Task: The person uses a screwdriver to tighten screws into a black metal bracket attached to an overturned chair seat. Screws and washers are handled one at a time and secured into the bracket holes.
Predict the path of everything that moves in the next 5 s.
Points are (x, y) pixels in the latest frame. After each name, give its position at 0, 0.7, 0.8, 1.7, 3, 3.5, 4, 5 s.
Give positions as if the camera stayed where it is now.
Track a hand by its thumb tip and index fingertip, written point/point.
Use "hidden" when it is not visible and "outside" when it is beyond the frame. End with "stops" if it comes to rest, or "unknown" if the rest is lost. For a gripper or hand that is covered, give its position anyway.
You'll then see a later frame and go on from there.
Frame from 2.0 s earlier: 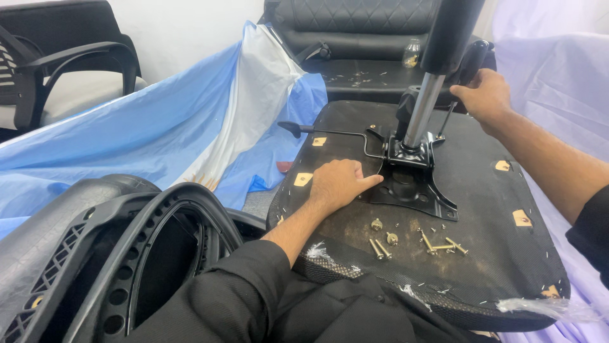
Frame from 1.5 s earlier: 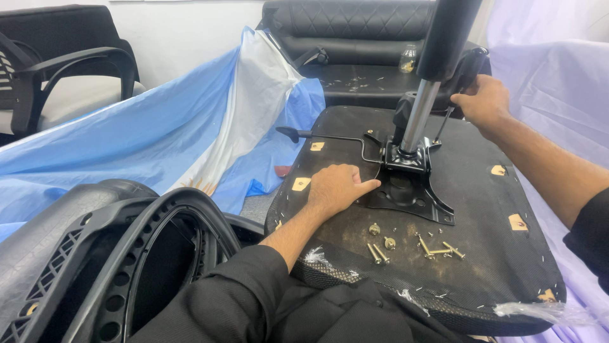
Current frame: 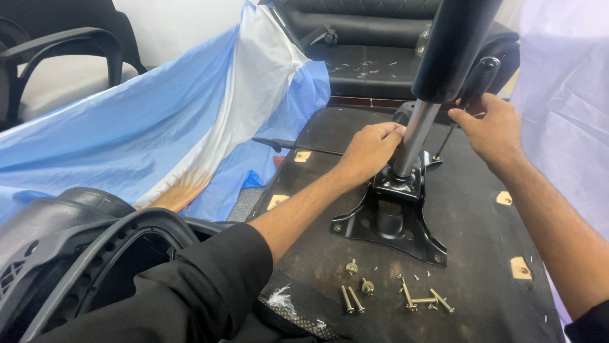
black-handled screwdriver: (468, 97) (436, 85) (431, 88) (443, 98) (457, 91) (456, 90) (456, 90) (463, 91)
left hand: (401, 129)/(407, 140) (380, 112)/(390, 137) (380, 107)/(400, 134) (366, 100)/(399, 120) (380, 175)/(368, 159) (379, 181)/(367, 166) (363, 175)/(332, 153) (324, 129)/(359, 148)
right hand: (453, 113)/(463, 110) (424, 103)/(437, 93) (421, 105)/(435, 99) (432, 113)/(444, 108) (445, 109)/(453, 101) (447, 108)/(455, 101) (446, 106)/(452, 101) (451, 107)/(459, 99)

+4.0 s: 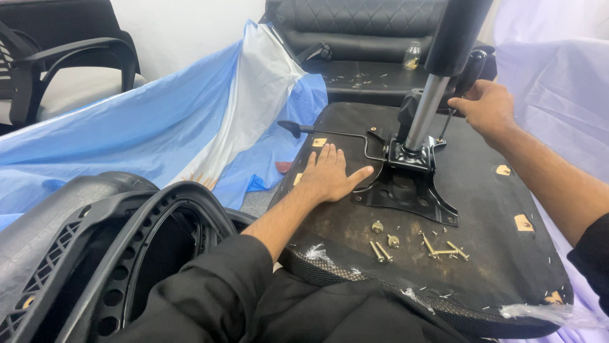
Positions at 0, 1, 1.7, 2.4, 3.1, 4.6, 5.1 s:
left hand: (368, 170)/(336, 149) (329, 123)/(364, 143) (357, 146)/(364, 149) (357, 151)/(363, 148) (340, 144)/(356, 145) (367, 152)/(376, 169) (367, 153)/(375, 168)
right hand: (453, 102)/(459, 96) (458, 102)/(467, 95) (454, 103)/(462, 97) (454, 102)/(462, 98) (455, 101)/(464, 98) (455, 93)/(470, 90) (459, 99)/(465, 93)

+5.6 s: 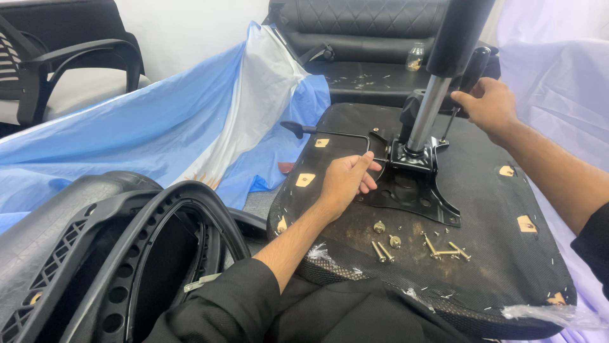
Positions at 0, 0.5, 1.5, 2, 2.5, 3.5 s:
right hand: (456, 96)/(468, 99) (460, 96)/(470, 91) (464, 93)/(478, 90) (467, 98)/(473, 85) (460, 98)/(476, 97) (467, 102)/(474, 91)

